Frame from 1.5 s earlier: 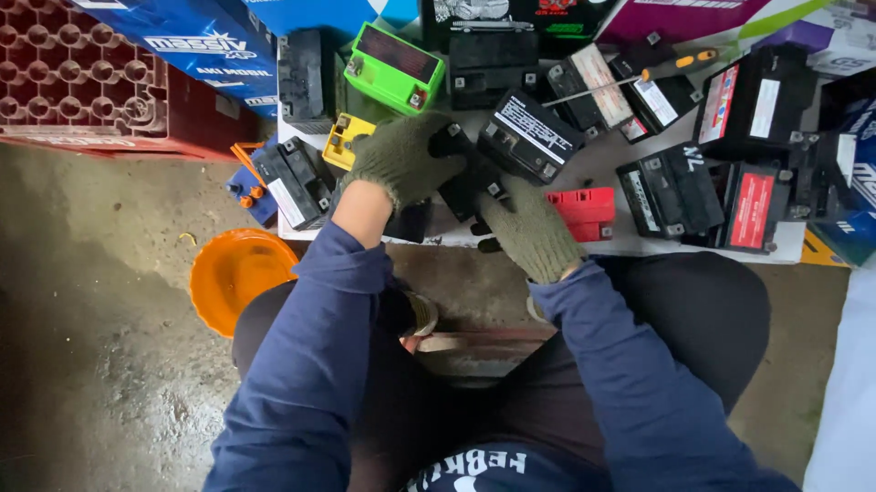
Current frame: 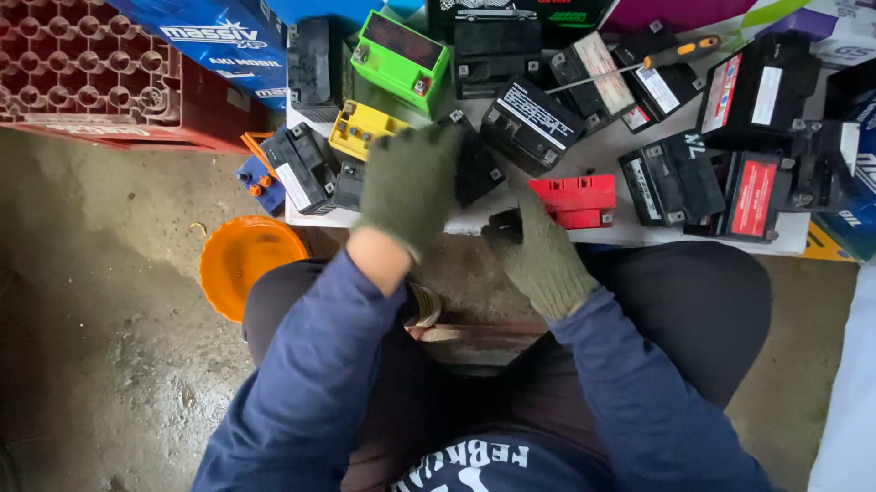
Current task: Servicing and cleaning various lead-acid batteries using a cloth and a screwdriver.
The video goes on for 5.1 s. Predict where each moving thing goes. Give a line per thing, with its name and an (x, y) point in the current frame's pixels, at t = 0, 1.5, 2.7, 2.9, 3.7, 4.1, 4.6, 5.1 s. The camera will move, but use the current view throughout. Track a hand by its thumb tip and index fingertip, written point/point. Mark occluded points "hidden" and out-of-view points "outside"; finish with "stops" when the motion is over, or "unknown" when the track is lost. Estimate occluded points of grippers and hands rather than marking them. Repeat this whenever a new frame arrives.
orange and black screwdriver: (643, 66) (643, 66) (639, 65) (636, 56) (722, 87) (750, 109) (720, 119) (751, 145)
black battery with white printed text: (532, 126) (532, 126) (532, 126) (532, 126) (548, 136) (551, 140) (547, 135) (532, 119)
left hand: (456, 181)/(454, 149) (529, 166)/(531, 121) (493, 110)/(497, 98) (495, 108)/(499, 95) (535, 148)/(566, 102) (557, 182)/(589, 108) (546, 171)/(572, 100) (574, 220)/(583, 197)
right hand: (487, 228)/(503, 186) (588, 148)/(604, 118) (665, 51)/(688, 37) (676, 42)/(700, 39) (764, 69)/(784, 63) (812, 95)/(811, 91) (796, 105)/(820, 68) outside

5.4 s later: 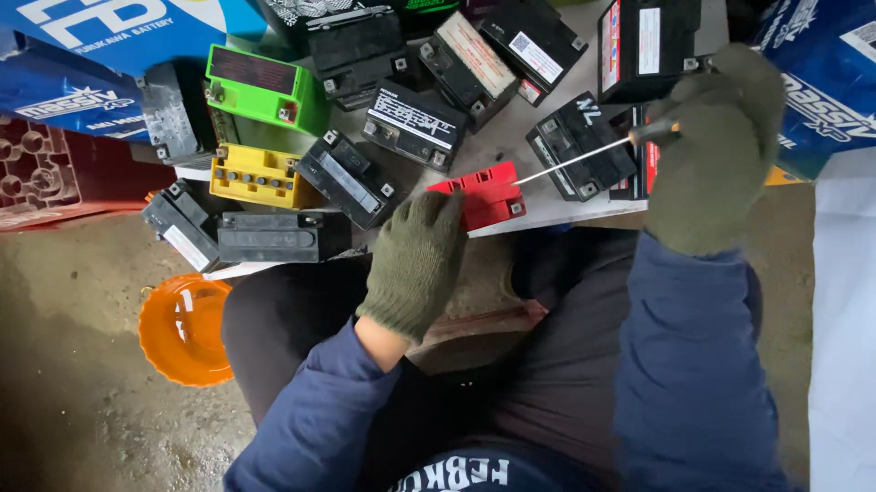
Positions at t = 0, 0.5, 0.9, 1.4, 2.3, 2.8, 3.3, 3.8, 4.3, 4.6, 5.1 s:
orange and black screwdriver: (626, 141) (622, 106) (626, 89) (611, 94) (594, 110) (559, 166) (532, 266) (555, 282) (554, 283) (544, 280) (540, 283)
red battery: (478, 198) (473, 198) (477, 195) (478, 189) (473, 188) (473, 191) (476, 191) (487, 186) stops
left hand: (461, 235)/(462, 197) (442, 227)/(437, 204) (485, 245)/(458, 209) (480, 226)/(446, 192) (469, 248)/(451, 195) (448, 230)/(434, 185) (456, 221)/(454, 186) (478, 216)/(485, 187) (482, 209)/(489, 187) (484, 212)/(490, 186) (491, 205)/(493, 184)
right hand: (717, 101)/(722, 56) (689, 41)/(681, 41) (686, 45)/outside (667, 46)/outside (647, 52)/(686, 3) (578, 158)/(606, 124) (540, 297)/(538, 268) (548, 314)/(566, 278) (542, 317)/(560, 284) (546, 307)/(559, 277) (534, 305)/(555, 279)

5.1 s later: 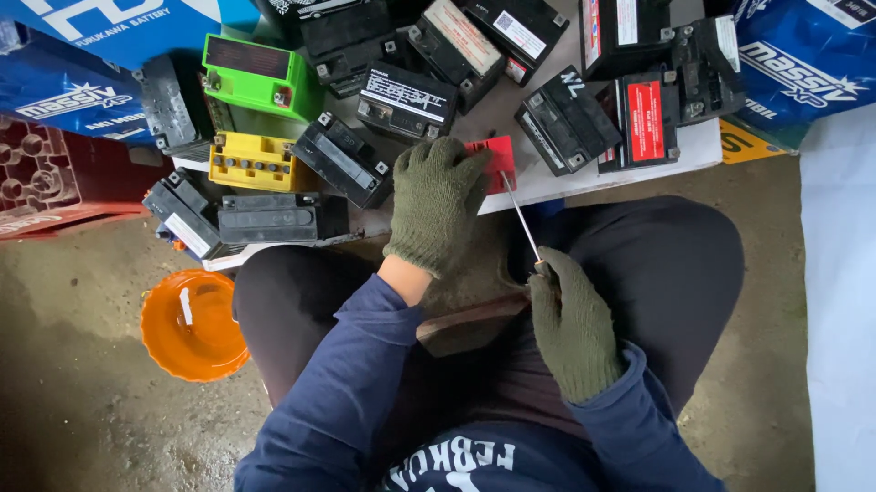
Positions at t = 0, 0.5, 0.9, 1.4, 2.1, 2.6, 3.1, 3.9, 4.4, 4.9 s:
left hand: (485, 180)/(486, 158) (485, 180)/(487, 159) (488, 181)/(491, 157) (485, 180)/(489, 158) (487, 175)/(496, 153) (485, 178)/(496, 152) (487, 176)/(496, 151) (485, 173)/(499, 146) stops
right hand: (531, 277)/(551, 250) (536, 293)/(532, 263) (539, 279)/(529, 261) (522, 282)/(534, 249) (534, 270)/(518, 262) (521, 272)/(515, 250) (518, 270)/(508, 254) (521, 270)/(511, 243) (530, 272)/(527, 250) (526, 277)/(542, 245)

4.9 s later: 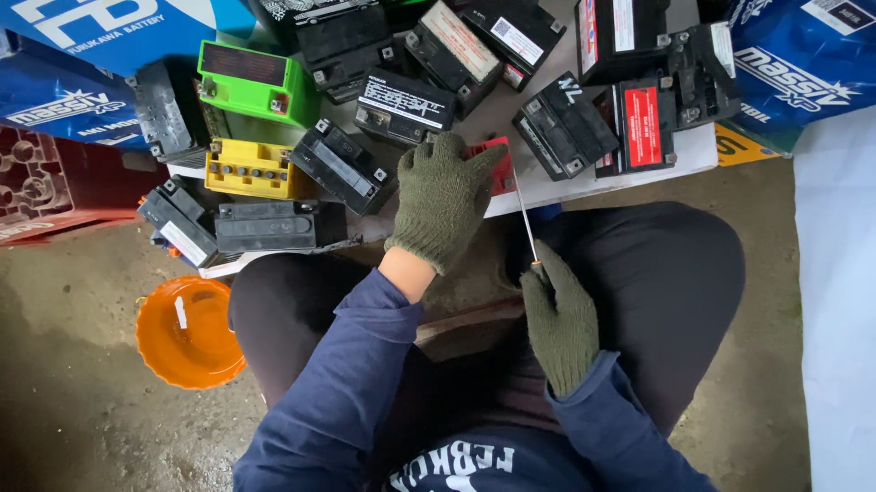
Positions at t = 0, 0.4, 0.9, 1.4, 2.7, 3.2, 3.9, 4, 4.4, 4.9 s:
right hand: (524, 282)/(540, 250) (516, 287)/(536, 246) (527, 284)/(537, 245) (536, 283)/(532, 249) (524, 267)/(505, 269) (531, 278)/(534, 244) (521, 274)/(505, 254) (520, 273)/(505, 251) (521, 278)/(514, 249) (512, 257)/(515, 235)

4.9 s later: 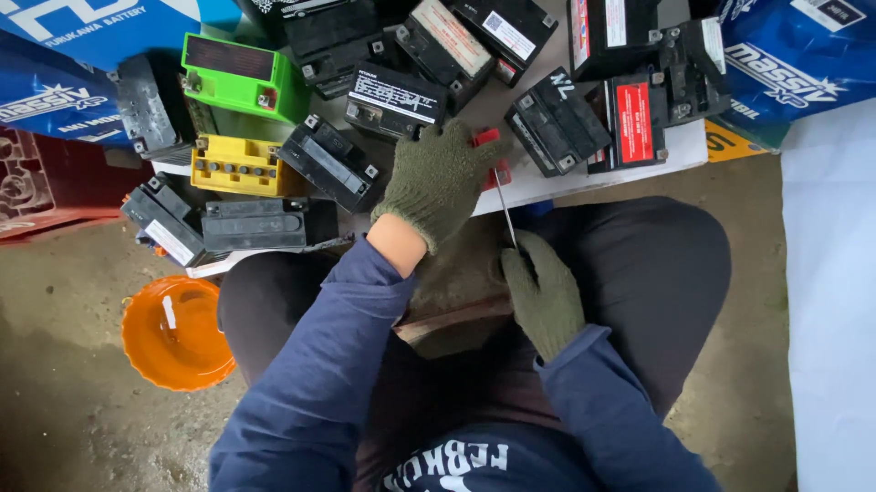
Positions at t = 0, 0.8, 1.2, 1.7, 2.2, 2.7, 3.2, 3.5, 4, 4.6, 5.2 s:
orange and black screwdriver: (516, 249) (507, 244) (501, 243) (526, 247) (534, 239) (542, 238) (541, 237) stops
right hand: (505, 255)/(508, 233) (496, 248)/(507, 225) (485, 249)/(494, 225) (513, 259)/(525, 228) (523, 249)/(539, 219) (524, 248)/(543, 219) (522, 244)/(544, 216) (517, 240)/(541, 212) (516, 242)/(533, 213) (528, 240)/(536, 216) (526, 246)/(534, 213)

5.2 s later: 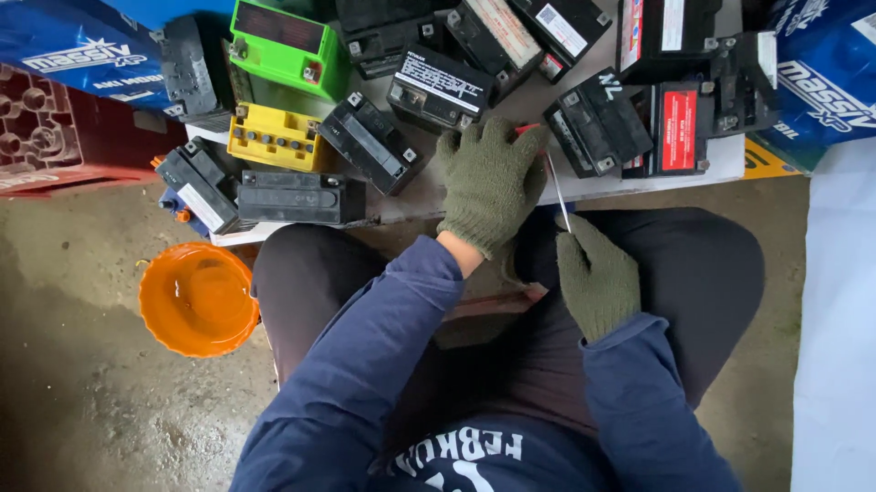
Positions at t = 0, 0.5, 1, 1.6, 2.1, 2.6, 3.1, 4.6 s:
orange and black screwdriver: (569, 231) (569, 230) (568, 231) (568, 231) (568, 232) (568, 231) (568, 232) (585, 149)
right hand: (554, 246)/(566, 213) (556, 244)/(569, 210) (559, 241)/(573, 209) (562, 238)/(576, 207) (562, 235)/(577, 204) (565, 233)/(581, 203) (566, 232)/(582, 202) (576, 158)/(589, 127)

